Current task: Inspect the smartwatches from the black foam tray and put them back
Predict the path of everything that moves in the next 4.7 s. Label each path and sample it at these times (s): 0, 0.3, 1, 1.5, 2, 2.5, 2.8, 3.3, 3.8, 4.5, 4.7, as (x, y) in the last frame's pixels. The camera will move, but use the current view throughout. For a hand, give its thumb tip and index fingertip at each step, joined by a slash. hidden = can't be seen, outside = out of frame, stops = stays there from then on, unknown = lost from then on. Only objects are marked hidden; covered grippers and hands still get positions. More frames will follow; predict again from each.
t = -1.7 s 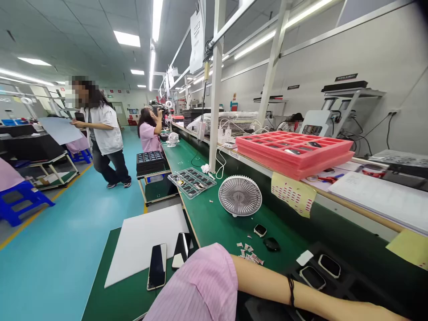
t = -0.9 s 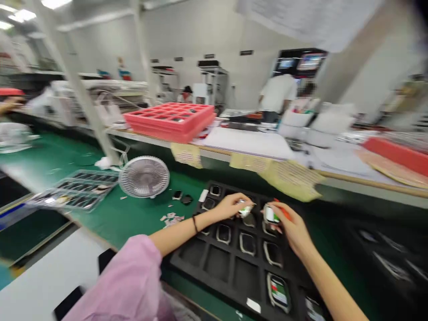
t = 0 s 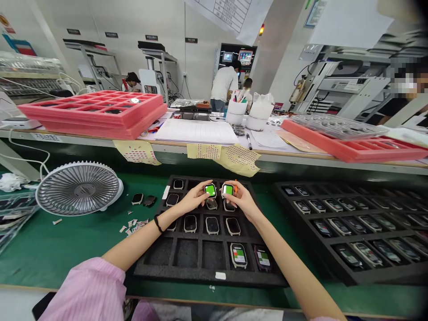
silver smartwatch: (210, 190) (209, 195) (208, 191) (207, 192) (210, 191) (209, 198) (211, 199) (212, 201) (210, 196) stops
silver smartwatch: (228, 190) (230, 194) (224, 189) (227, 190) (226, 191) (217, 196) (219, 198) (220, 200) (217, 195) stops
thin orange stick tool: (235, 189) (237, 189) (233, 188) (235, 188) (230, 189) (226, 191) (228, 197) (229, 197) (239, 189) (245, 193) (245, 194)
left hand: (211, 195)/(213, 181) (210, 190)/(214, 190) (213, 194)/(213, 185) (208, 185)/(212, 185) (213, 199)/(214, 181) (211, 203)/(218, 190) (218, 207)/(221, 192) (217, 208)/(222, 195) (216, 205)/(218, 188) (215, 203)/(215, 186) (214, 203)/(215, 186)
right hand: (224, 195)/(225, 185) (226, 189)/(227, 188) (225, 194)/(224, 182) (225, 194)/(225, 183) (228, 188)/(224, 185) (215, 198)/(214, 186) (220, 201)/(213, 192) (261, 201)/(259, 197) (234, 189)/(229, 183) (248, 188)/(232, 193) (246, 188)/(231, 194)

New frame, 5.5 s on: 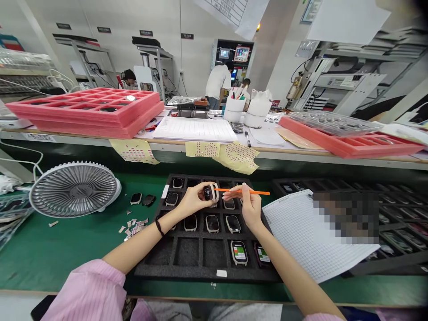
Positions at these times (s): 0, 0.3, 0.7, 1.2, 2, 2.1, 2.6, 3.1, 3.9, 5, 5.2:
silver smartwatch: (209, 193) (209, 195) (211, 195) (213, 197) (210, 192) (207, 190) (164, 254) stops
silver smartwatch: (216, 193) (216, 195) (218, 194) (221, 196) (223, 193) (226, 192) (253, 224) (253, 227) stops
silver smartwatch: (239, 252) (239, 252) (239, 252) (239, 252) (239, 252) (239, 252) (239, 252) (239, 252) (243, 251) (207, 195) (204, 195)
purple smartwatch: (263, 254) (263, 254) (263, 254) (263, 254) (263, 254) (263, 254) (263, 254) (263, 254) (262, 252) (226, 188) (222, 190)
thin orange stick tool: (243, 192) (243, 191) (242, 191) (231, 193) (236, 191) (238, 190) (266, 219) (301, 243) (276, 243) hidden hidden
left hand: (215, 202)/(215, 185) (214, 204)/(216, 187) (217, 204)/(217, 188) (222, 208)/(218, 188) (216, 201)/(214, 183) (213, 199)/(210, 181) (161, 261)/(170, 240) (162, 256)/(172, 238) (251, 245)/(243, 246) (211, 193)/(211, 187) (205, 187)/(209, 188)
right hand: (243, 186)/(230, 193) (241, 185)/(229, 194) (235, 186)/(234, 192) (219, 197)/(229, 196) (226, 191)/(234, 193) (228, 191)/(237, 193) (254, 219)/(263, 225) (294, 237)/(285, 235) (269, 238)/(262, 238) (225, 192)/(225, 183) (223, 184)/(221, 184)

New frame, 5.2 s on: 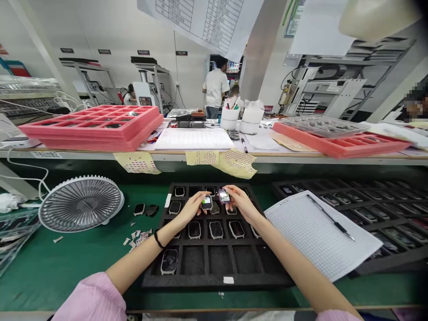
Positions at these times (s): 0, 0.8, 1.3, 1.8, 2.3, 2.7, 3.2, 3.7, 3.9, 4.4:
left hand: (208, 194)/(211, 194) (211, 199)/(214, 196) (211, 199)/(214, 197) (212, 200)/(214, 197) (214, 203)/(214, 197) (215, 207)/(214, 196) (213, 203)/(214, 196) (210, 200)/(213, 196) (210, 200)/(213, 196) (208, 197)/(213, 196)
right hand: (225, 190)/(223, 190) (228, 197)/(225, 191) (227, 198)/(225, 193) (227, 199)/(225, 193) (229, 197)/(226, 193) (228, 198)/(225, 193) (226, 202)/(225, 193) (226, 203)/(225, 192) (227, 201)/(225, 192) (230, 196)/(227, 194)

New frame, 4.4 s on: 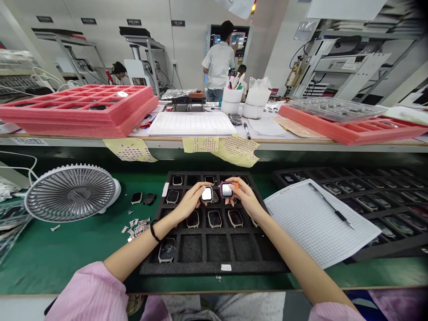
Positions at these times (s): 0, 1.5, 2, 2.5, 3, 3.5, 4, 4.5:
left hand: (206, 186)/(212, 185) (207, 188)/(212, 185) (209, 194)/(208, 180) (209, 189)/(212, 188) (212, 197)/(211, 185) (208, 188)/(211, 189) (213, 195)/(210, 182) (208, 188)/(210, 181)
right hand: (229, 186)/(226, 183) (229, 185)/(226, 183) (225, 190)/(226, 179) (229, 185)/(229, 184) (224, 193)/(227, 182) (228, 186)/(227, 182) (224, 192)/(226, 181) (229, 185)/(230, 184)

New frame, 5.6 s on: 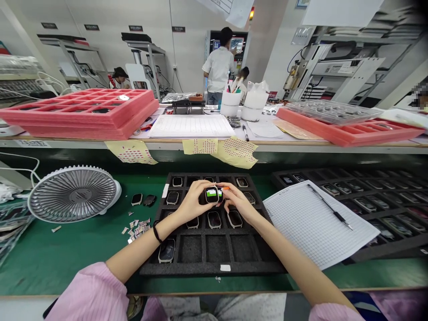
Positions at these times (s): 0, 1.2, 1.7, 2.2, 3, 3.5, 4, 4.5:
silver smartwatch: (211, 194) (212, 205) (211, 203) (206, 197) (207, 199) (209, 201) (209, 202) (194, 225)
purple smartwatch: (220, 195) (220, 203) (219, 199) (214, 195) (216, 198) (218, 200) (217, 201) (204, 225)
thin orange stick tool: hidden (225, 197) (224, 194) (232, 194) (249, 192) (251, 194) (246, 196) (255, 193)
left hand: (215, 202)/(215, 185) (216, 210)/(221, 194) (216, 209)/(220, 192) (215, 205)/(213, 187) (216, 208)/(217, 191) (217, 209)/(217, 193) (217, 210)/(217, 194) (201, 236)/(205, 218)
right hand: (222, 190)/(216, 186) (218, 207)/(211, 195) (218, 201)/(213, 186) (227, 188)/(221, 198) (242, 188)/(227, 196) (240, 190)/(225, 198) (235, 192)/(222, 200) (248, 187)/(233, 192)

